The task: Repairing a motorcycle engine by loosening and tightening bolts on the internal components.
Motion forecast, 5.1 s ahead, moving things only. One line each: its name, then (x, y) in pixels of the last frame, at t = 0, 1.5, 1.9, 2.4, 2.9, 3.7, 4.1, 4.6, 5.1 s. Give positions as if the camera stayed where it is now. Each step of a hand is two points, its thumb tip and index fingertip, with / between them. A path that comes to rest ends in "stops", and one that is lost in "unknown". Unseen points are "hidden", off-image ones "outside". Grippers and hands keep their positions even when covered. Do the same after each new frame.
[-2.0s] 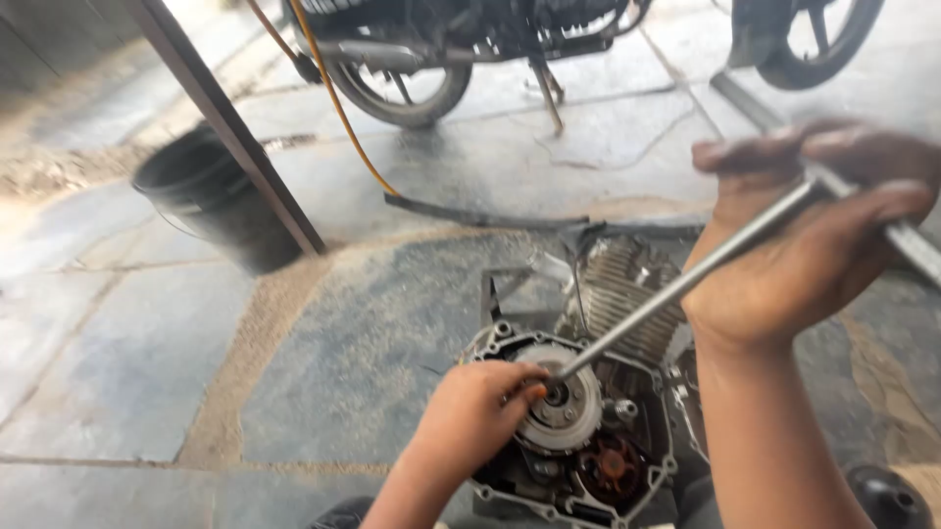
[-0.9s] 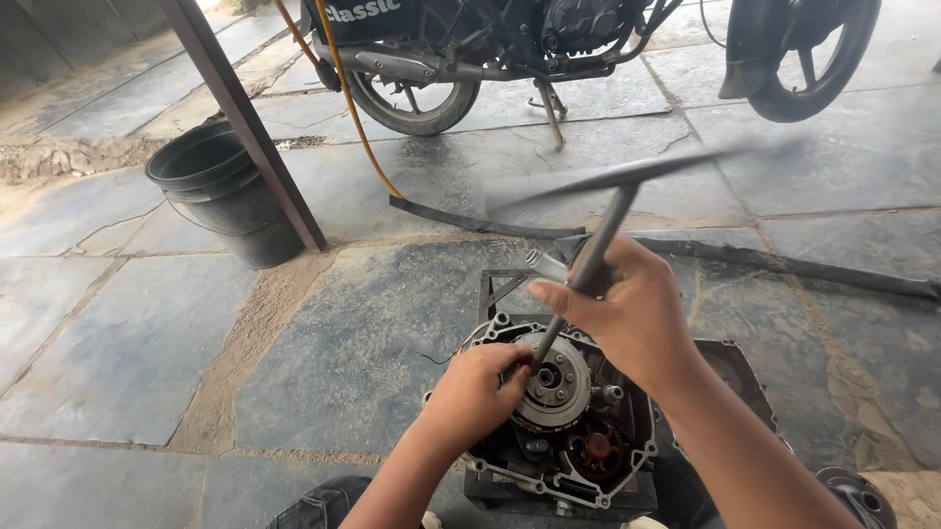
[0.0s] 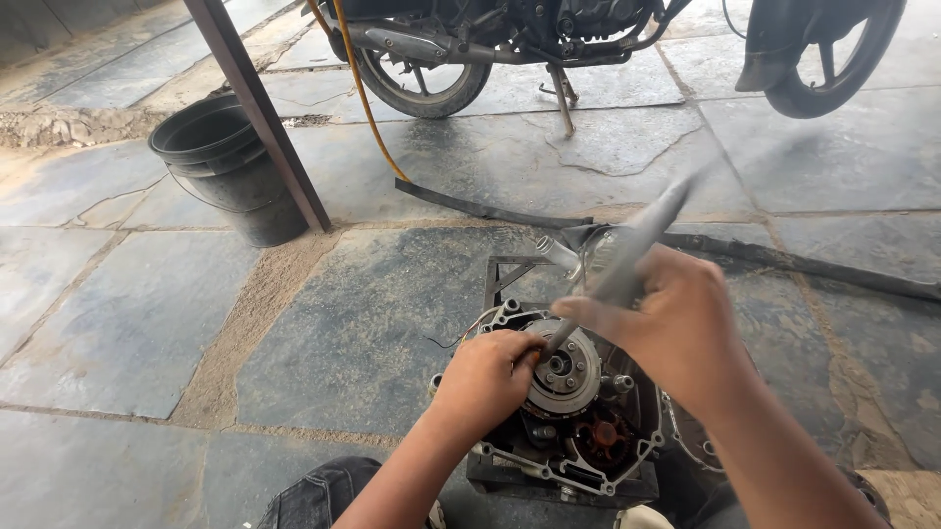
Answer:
steel T-handle socket wrench: (629, 253) (606, 280) (579, 281) (623, 263) (651, 275) (632, 242) (666, 258) (603, 231) (604, 250)
left hand: (534, 360)/(542, 346) (556, 368)/(530, 347) (536, 359)/(525, 358) (540, 360)/(539, 336) (594, 333)/(565, 309) (574, 294)/(572, 273) (596, 304)/(577, 275) (604, 314)/(551, 226) (557, 279)/(506, 206)
right hand: (559, 301)/(590, 301) (507, 306)/(560, 310) (506, 309)/(529, 296) (572, 315)/(563, 295) (571, 292)/(602, 290) (609, 287)/(579, 255) (611, 269)/(633, 281) (660, 260)/(571, 220) (600, 308)/(574, 277)

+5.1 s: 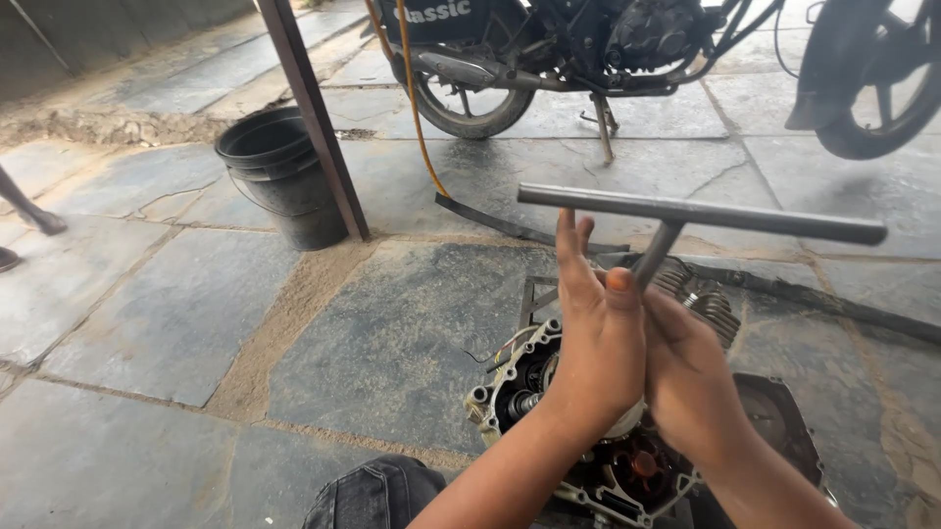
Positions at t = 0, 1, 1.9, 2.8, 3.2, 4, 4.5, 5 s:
steel T-handle socket wrench: (651, 257) (718, 233) hidden (795, 321) (809, 335) (794, 322) (765, 323) (779, 297)
left hand: (620, 275)/(557, 212) (646, 271)/(618, 265) (692, 302)/(682, 281) (732, 345)/(738, 312) (739, 359)/(758, 317) (749, 335)/(752, 309) (745, 340)/(742, 304) (744, 340)/(729, 296)
right hand: (642, 314)/(613, 286) (748, 269)/(754, 262) (712, 213)/(761, 218) (823, 276)/(879, 237) outside/(848, 199) (849, 314)/(909, 347) (784, 325)/(815, 286) (839, 255)/(905, 263)

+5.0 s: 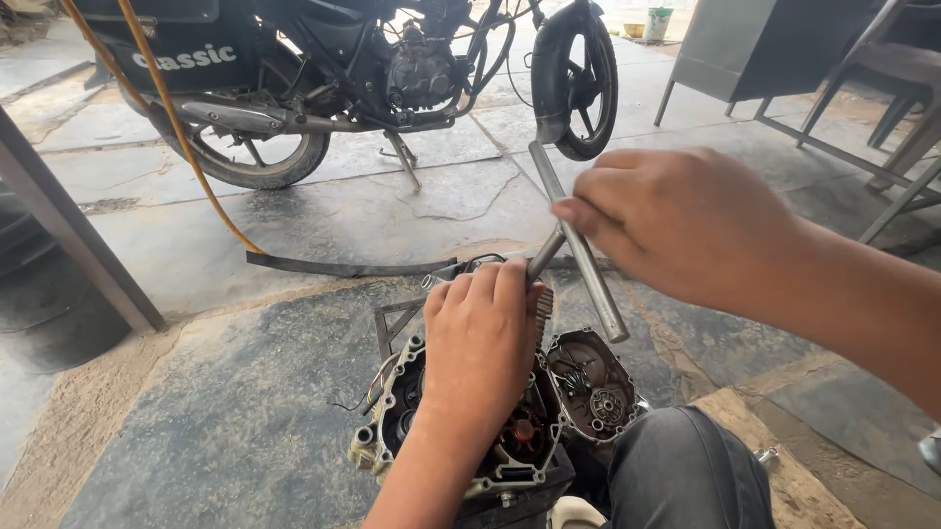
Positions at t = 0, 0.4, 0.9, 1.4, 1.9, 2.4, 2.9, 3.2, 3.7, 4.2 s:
steel T-handle socket wrench: (545, 254) (539, 259) (548, 261) (537, 269) (540, 294) (478, 297) (582, 273) (505, 306) (420, 260) (514, 372)
left hand: (537, 293)/(517, 266) (534, 296)/(513, 270) (527, 301)/(515, 280) (517, 310)/(512, 274) (523, 325)/(519, 291) (509, 321)/(499, 301) (543, 255)/(535, 238) (408, 255)/(432, 255) (459, 198)/(422, 224) (678, 298)/(595, 325)
right hand: (565, 212)/(598, 210) (598, 228)/(616, 192) (592, 218)/(619, 208) (547, 253)/(607, 257) (568, 288)/(533, 267) (469, 299)/(504, 260) (550, 285)/(580, 237) (526, 341)/(564, 317) (520, 293)/(505, 304) (540, 252)/(522, 270)

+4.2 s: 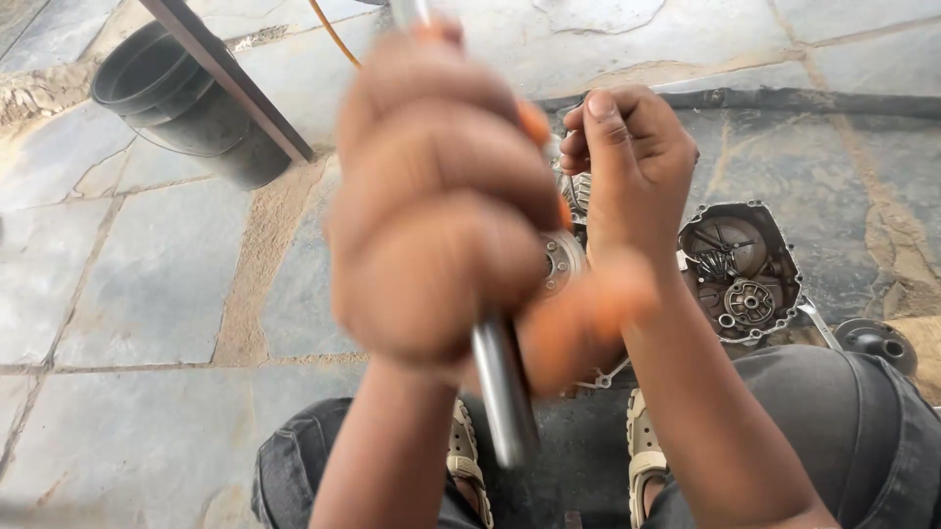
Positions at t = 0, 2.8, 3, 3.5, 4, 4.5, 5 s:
steel T-handle socket wrench: (478, 279) (530, 272) (439, 174) (679, 340) (593, 212) (589, 136) (539, 195)
left hand: (624, 242)/(507, 260) (586, 185)/(597, 169) (615, 169)/(645, 156) (703, 177)/(725, 169) (900, 349)/(840, 301) (418, 195)/(411, 135) (428, 338)/(416, 314)
right hand: (598, 97)/(576, 124) (552, 147)/(557, 165) (464, 228)/(479, 223) (508, 275)/(510, 288) (499, 224)/(523, 261) (509, 150)/(532, 208) (516, 164)/(535, 225)

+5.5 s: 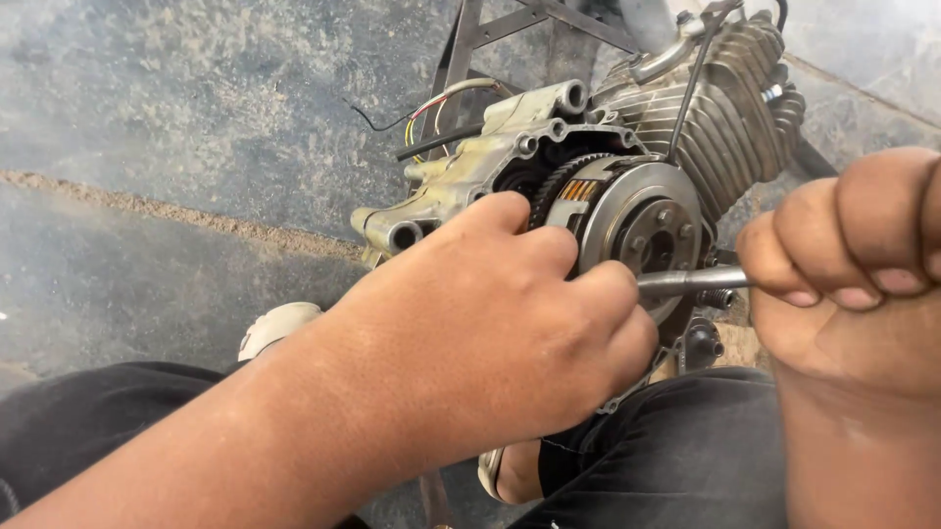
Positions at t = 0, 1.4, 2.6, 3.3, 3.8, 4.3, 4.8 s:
steel T-handle socket wrench: (882, 267) outside outside outside outside outside outside
left hand: (576, 348)/(575, 334) (624, 288)/(678, 201) (806, 304)/(855, 252) (824, 340)/(897, 318) (802, 301)/(921, 266) (874, 375)/outside (869, 303)/(890, 284)
right hand: outside/(923, 296) outside (894, 262)/(891, 216) outside outside (846, 325)/(890, 303) outside

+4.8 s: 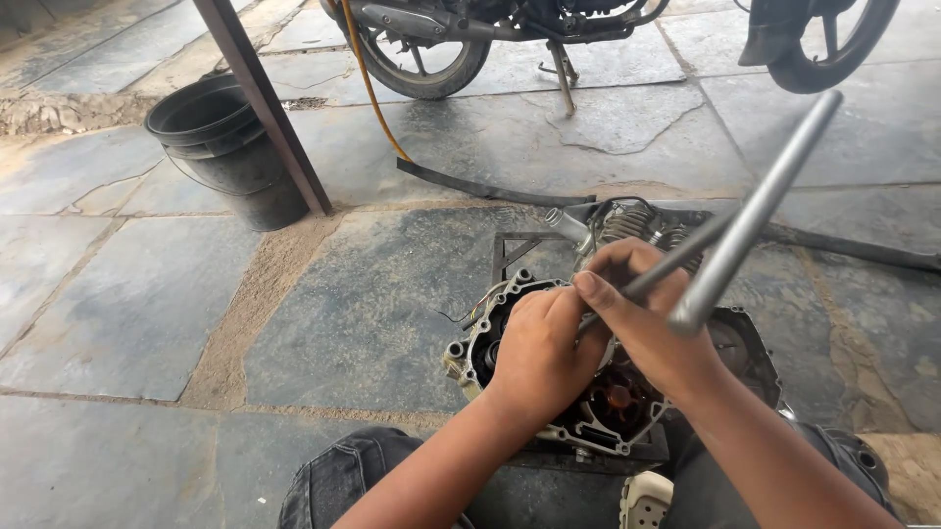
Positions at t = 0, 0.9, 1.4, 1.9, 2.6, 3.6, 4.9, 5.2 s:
steel T-handle socket wrench: (676, 259) (642, 237) (645, 246) (662, 267) (648, 270) (622, 290) (715, 211) (656, 223)
left hand: (601, 325)/(586, 314) (585, 314)/(573, 291) (584, 325)/(573, 301) (567, 324)/(572, 302) (567, 333)/(567, 309) (585, 328)/(581, 308) (605, 314)/(592, 303) (612, 323)/(594, 315)
right hand: (582, 286)/(589, 285) (595, 284)/(598, 274) (595, 281)/(614, 282) (611, 298)/(597, 263) (602, 286)/(603, 271) (604, 289)/(600, 283) (613, 297)/(607, 274) (620, 290)/(604, 278)

